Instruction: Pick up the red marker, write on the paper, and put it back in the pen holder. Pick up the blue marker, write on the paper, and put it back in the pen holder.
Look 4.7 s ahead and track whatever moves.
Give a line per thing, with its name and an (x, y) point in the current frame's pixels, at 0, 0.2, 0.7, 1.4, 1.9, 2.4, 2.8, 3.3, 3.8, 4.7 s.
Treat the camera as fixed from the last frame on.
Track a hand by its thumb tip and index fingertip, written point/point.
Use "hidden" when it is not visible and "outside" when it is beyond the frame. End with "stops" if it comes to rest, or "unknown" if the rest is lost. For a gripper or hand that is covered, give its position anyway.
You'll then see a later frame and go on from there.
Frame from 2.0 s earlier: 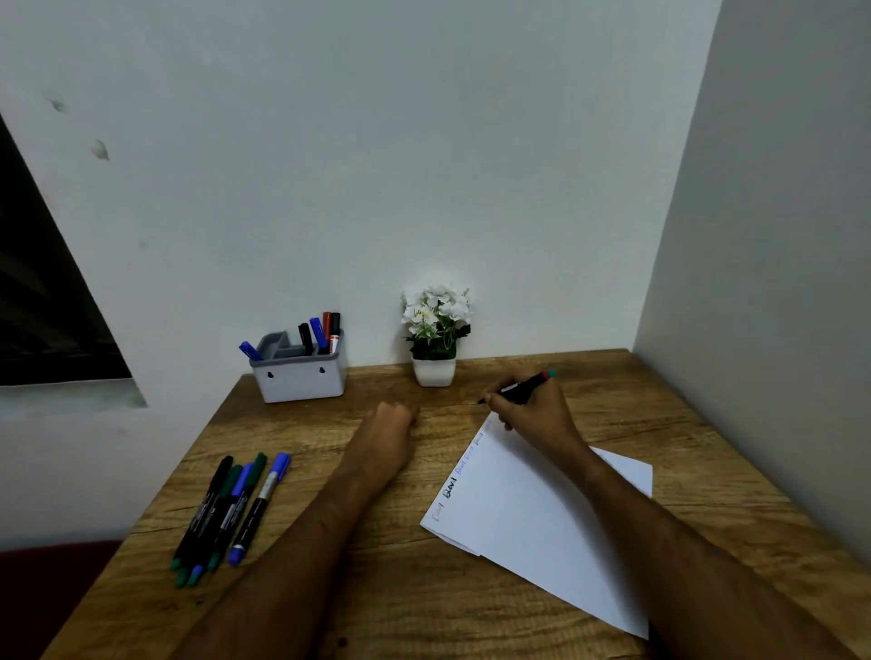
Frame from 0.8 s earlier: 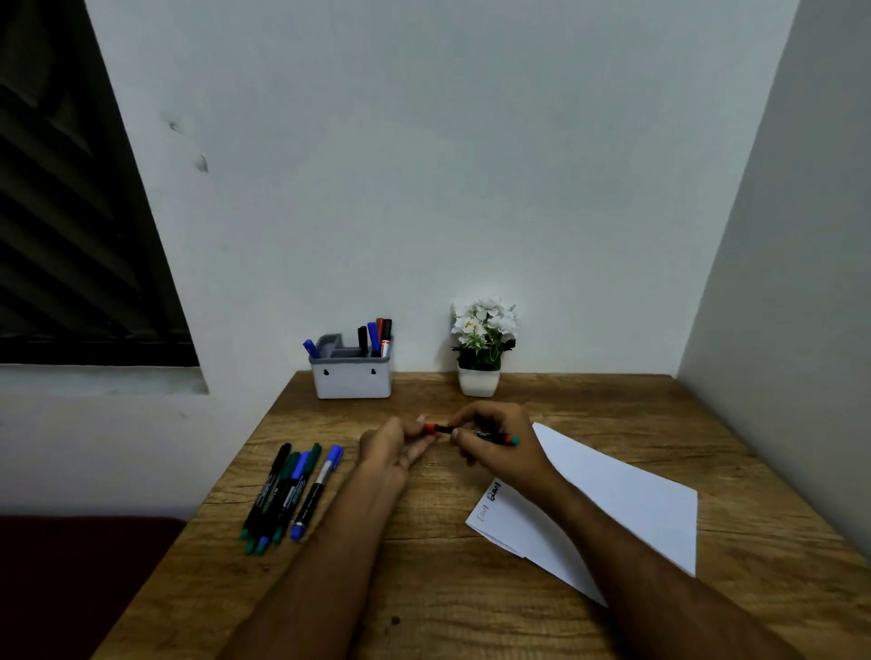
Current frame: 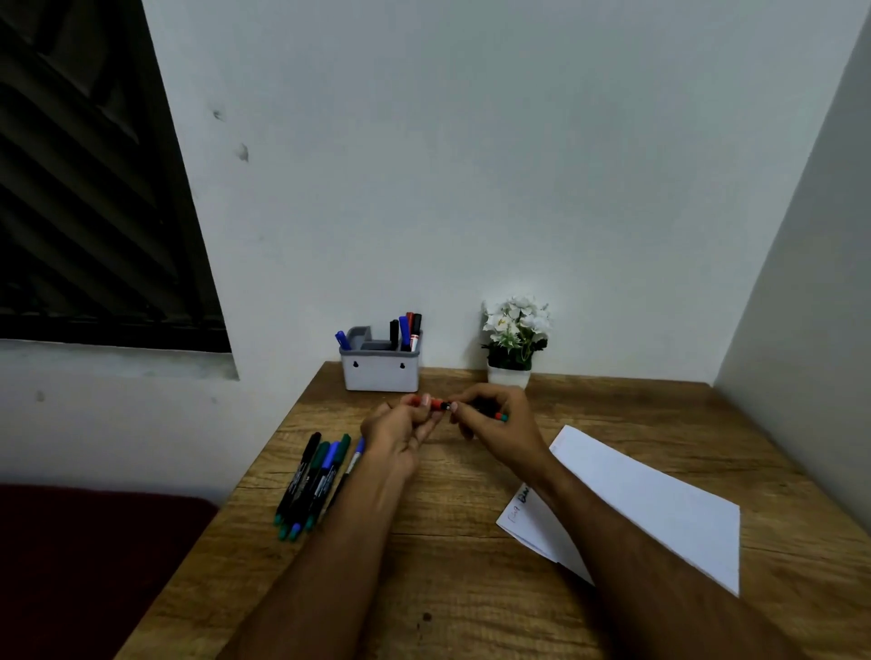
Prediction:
black marker with red cap: (470, 411) (442, 403) (366, 327) (393, 335) stops
red marker cap: (433, 404) (405, 394) (347, 303) (395, 318) stops
thick blue marker: (346, 476) (346, 476) (346, 476) (346, 476) (346, 476) (413, 461) (460, 420) (515, 441) (527, 438) (615, 425)
thick blue marker cap: (362, 445) (362, 445) (362, 445) (362, 445) (386, 431) (412, 416) (443, 405) (438, 407) (465, 425) (469, 432)
left hand: (433, 412)/(424, 398) (424, 405)/(412, 391) (358, 316)/(347, 302) (366, 343)/(365, 330) (370, 427)/(367, 413) (409, 406)/(411, 396) (440, 396)/(448, 394) (446, 387)/(437, 389) (468, 425)/(452, 418) (511, 466)/(533, 443)
right hand: (455, 405)/(450, 406) (430, 402)/(429, 394) (425, 418)/(422, 391) (441, 421)/(435, 397) (440, 428)/(432, 409) (429, 414)/(432, 425) (447, 419)/(455, 439) (497, 417)/(490, 443) (508, 412)/(510, 401) (573, 420)/(566, 421)

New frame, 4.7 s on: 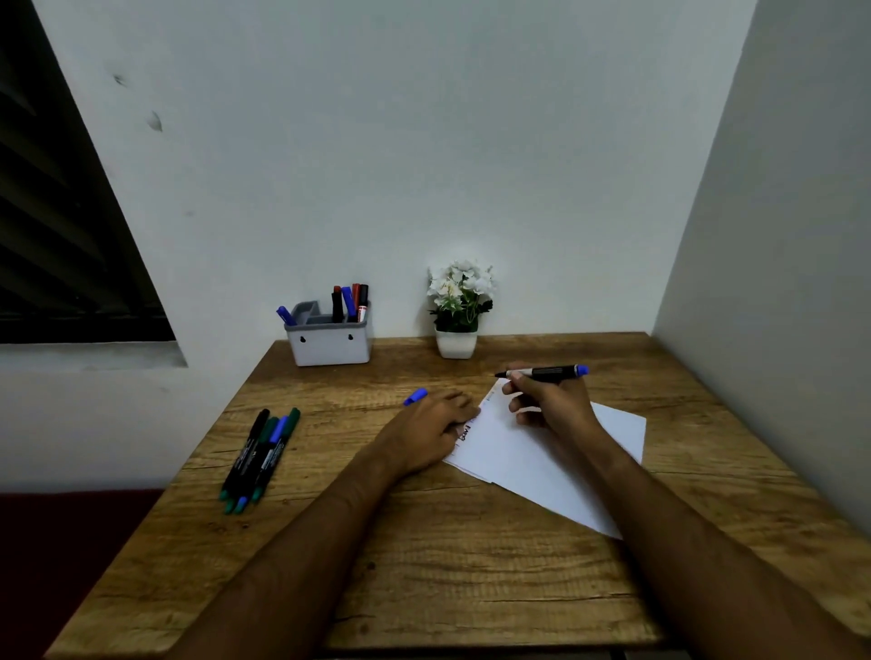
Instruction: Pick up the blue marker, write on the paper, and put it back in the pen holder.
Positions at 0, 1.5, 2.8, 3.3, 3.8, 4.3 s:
thick blue marker: (543, 373) (490, 411) (493, 404) (495, 403) (512, 392) (500, 385)
left hand: (457, 423)/(478, 400) (459, 426)/(477, 400) (454, 423)/(476, 398) (455, 426)/(475, 399) (458, 416)/(468, 395) (413, 400)/(422, 398)
right hand: (513, 374)/(507, 375) (464, 435)/(470, 446) (474, 424)/(480, 436) (471, 424)/(474, 433) (486, 404)/(483, 412) (468, 393)/(470, 392)

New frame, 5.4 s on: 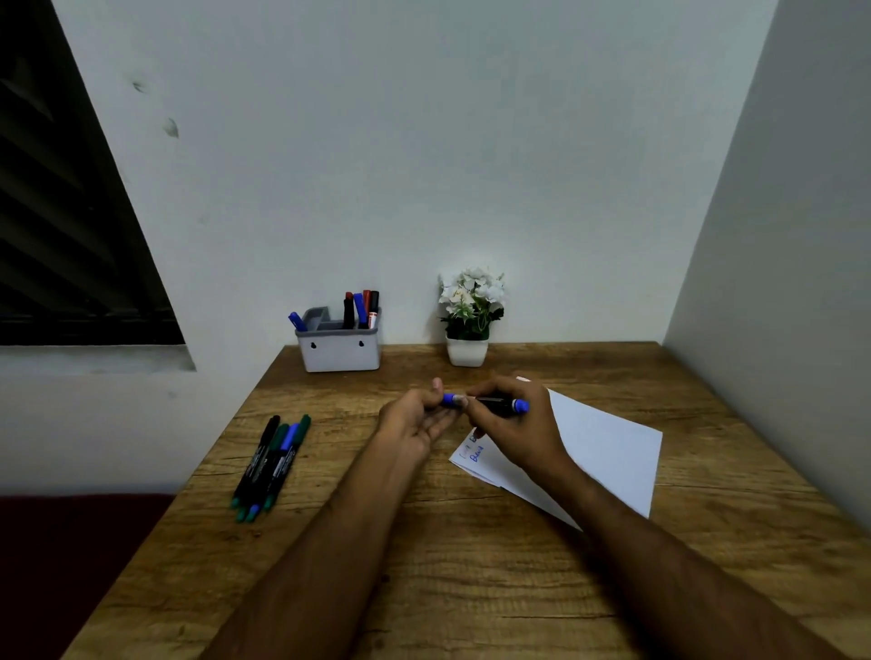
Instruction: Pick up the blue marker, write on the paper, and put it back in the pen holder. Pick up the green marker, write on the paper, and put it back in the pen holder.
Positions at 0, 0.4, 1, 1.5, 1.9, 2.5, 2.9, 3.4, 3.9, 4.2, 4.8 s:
thick blue marker: (489, 404) (491, 387) (423, 371) (322, 329) (315, 288) (344, 314) stops
thick blue marker cap: (448, 400) (450, 383) (383, 373) (309, 304) (305, 265) (344, 308) stops
green marker: (287, 463) (287, 463) (287, 463) hidden hidden hidden hidden hidden (408, 404) (432, 396) (478, 412)
green marker cap: (303, 426) (303, 426) (303, 426) (303, 426) (303, 426) hidden hidden hidden (396, 391) (419, 385) (400, 375)
left hand: (449, 396)/(448, 391) (448, 382)/(443, 376) (405, 384)/(408, 374) (325, 321)/(308, 305) (314, 281)/(309, 270) (331, 315)/(321, 302) (320, 374)/(309, 361) (316, 403)/(323, 401) (381, 389)/(393, 376) (415, 384)/(422, 378) (395, 364)/(402, 359)
right hand: (465, 399)/(466, 397) (462, 376)/(465, 388) (398, 362)/(403, 370) (386, 386)/(386, 361) (377, 386)/(374, 349) (384, 389)/(379, 361) (384, 401)/(379, 369) (387, 413)/(383, 382) (386, 406)/(396, 413) (427, 393)/(432, 410) (472, 398)/(467, 417)

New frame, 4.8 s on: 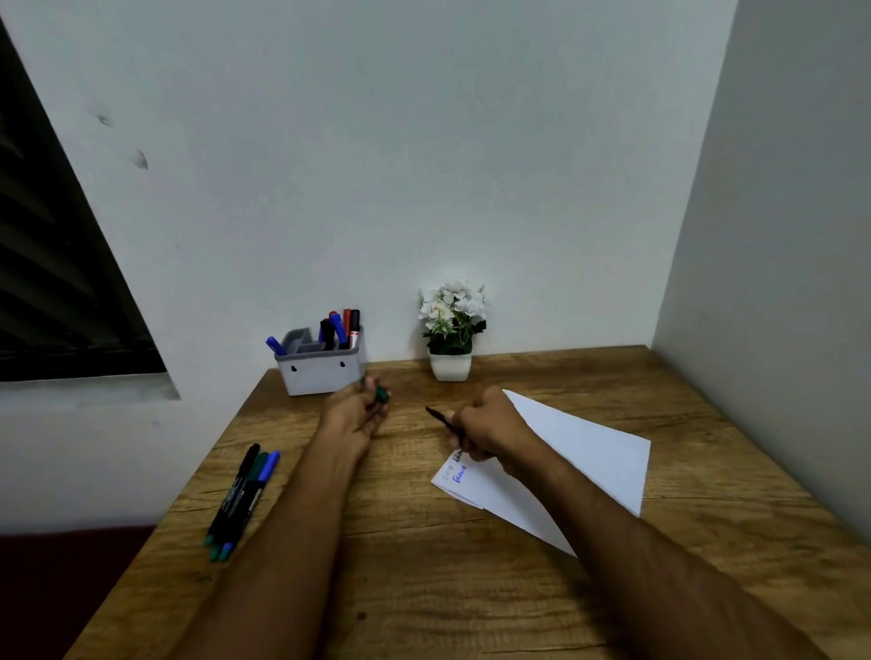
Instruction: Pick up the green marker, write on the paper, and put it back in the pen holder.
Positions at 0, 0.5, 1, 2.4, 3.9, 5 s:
green marker: (457, 431) (476, 430) (499, 393) (495, 433) (501, 426) (509, 392)
green marker cap: (381, 395) (415, 418) (409, 423) (409, 423) (409, 423) (420, 418)
left hand: (375, 384)/(382, 379) (425, 424)/(408, 410) (440, 447)/(455, 425) (439, 461)/(460, 427) (439, 461)/(461, 427) (414, 422)/(423, 412)
right hand: (453, 415)/(448, 436) (467, 405)/(456, 394) (487, 407)/(482, 417) (478, 453)/(473, 461) (476, 442)/(476, 445) (485, 405)/(479, 406)

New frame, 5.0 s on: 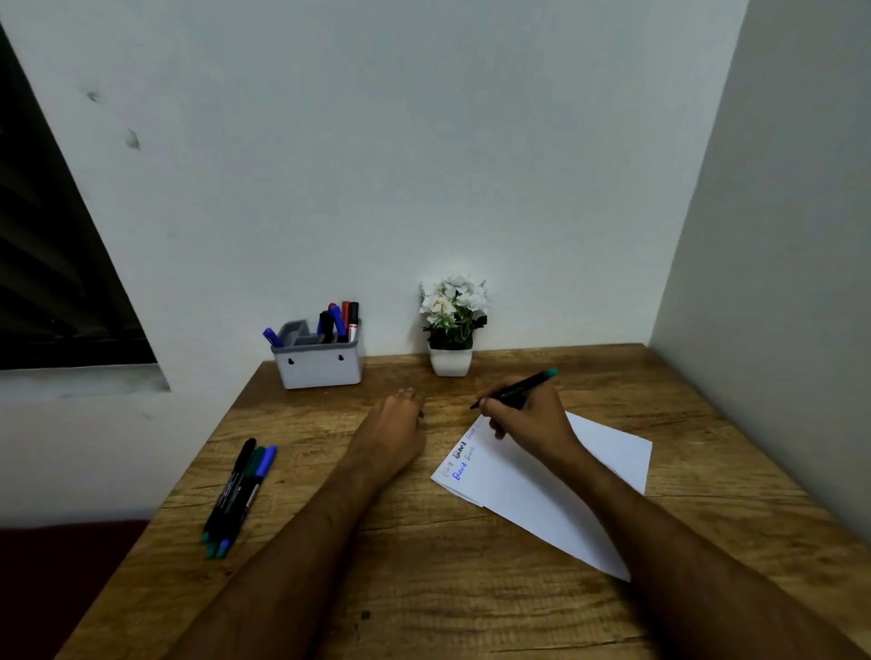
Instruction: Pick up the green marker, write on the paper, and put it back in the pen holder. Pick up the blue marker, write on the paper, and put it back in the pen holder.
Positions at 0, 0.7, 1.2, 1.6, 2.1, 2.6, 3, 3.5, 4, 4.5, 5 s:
green marker: (516, 389) (506, 384) (456, 406) (429, 408) (402, 406) (362, 402) (296, 351) (299, 315) (312, 332) stops
green marker cap: (421, 414) (404, 387) (393, 403) (388, 408) (369, 409) (323, 399) (272, 328) (294, 295) (313, 326) stops
left hand: (415, 418)/(423, 408) (412, 389)/(414, 382) (393, 404)/(389, 401) (385, 407)/(385, 405) (365, 412)/(364, 409) (346, 403)/(331, 391) (298, 344)/(274, 330) (300, 311)/(291, 296) (288, 331)/(290, 318) (279, 415)/(276, 403) (276, 426)/(282, 418)
right hand: (488, 402)/(482, 403) (478, 395)/(474, 389) (430, 398)/(419, 395) (405, 403)/(409, 405) (389, 404)/(389, 404) (349, 402)/(351, 401) (375, 408)/(371, 388) (361, 398)/(354, 378) (362, 400)/(356, 383) (359, 416)/(353, 394) (377, 429)/(369, 405)

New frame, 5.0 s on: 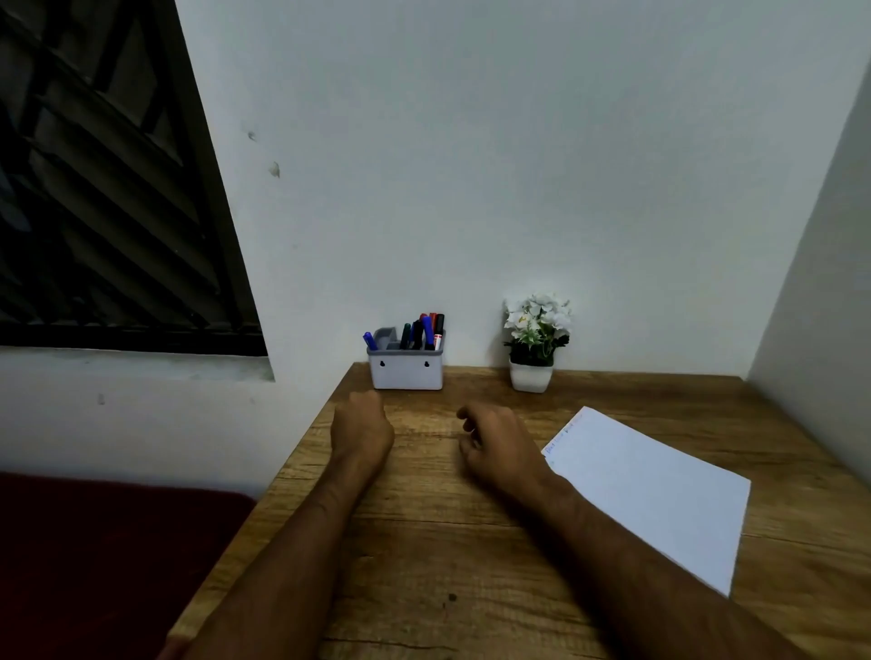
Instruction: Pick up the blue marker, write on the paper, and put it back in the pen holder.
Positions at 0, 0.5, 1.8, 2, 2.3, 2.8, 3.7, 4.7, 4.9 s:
slim blue marker with green end: hidden (480, 453) (548, 437) (569, 432) (616, 410) (608, 430) (596, 432) stops
slim blue marker cap: hidden (462, 419) (493, 412) (507, 425) (503, 425) stops
left hand: (371, 419)/(376, 412) (456, 405)/(455, 401) (505, 414)/(488, 407) (508, 423)/(490, 414) (512, 432)/(537, 414) (534, 457)/(550, 431) (523, 460)/(548, 435) stops
right hand: (463, 432)/(455, 409) (468, 420)/(471, 427) (532, 420)/(529, 418) (561, 413)/(544, 402) (584, 412)/(575, 404) (578, 446)/(570, 442) (565, 451)/(561, 454) (572, 446)/(571, 453) (572, 445)/(572, 451)

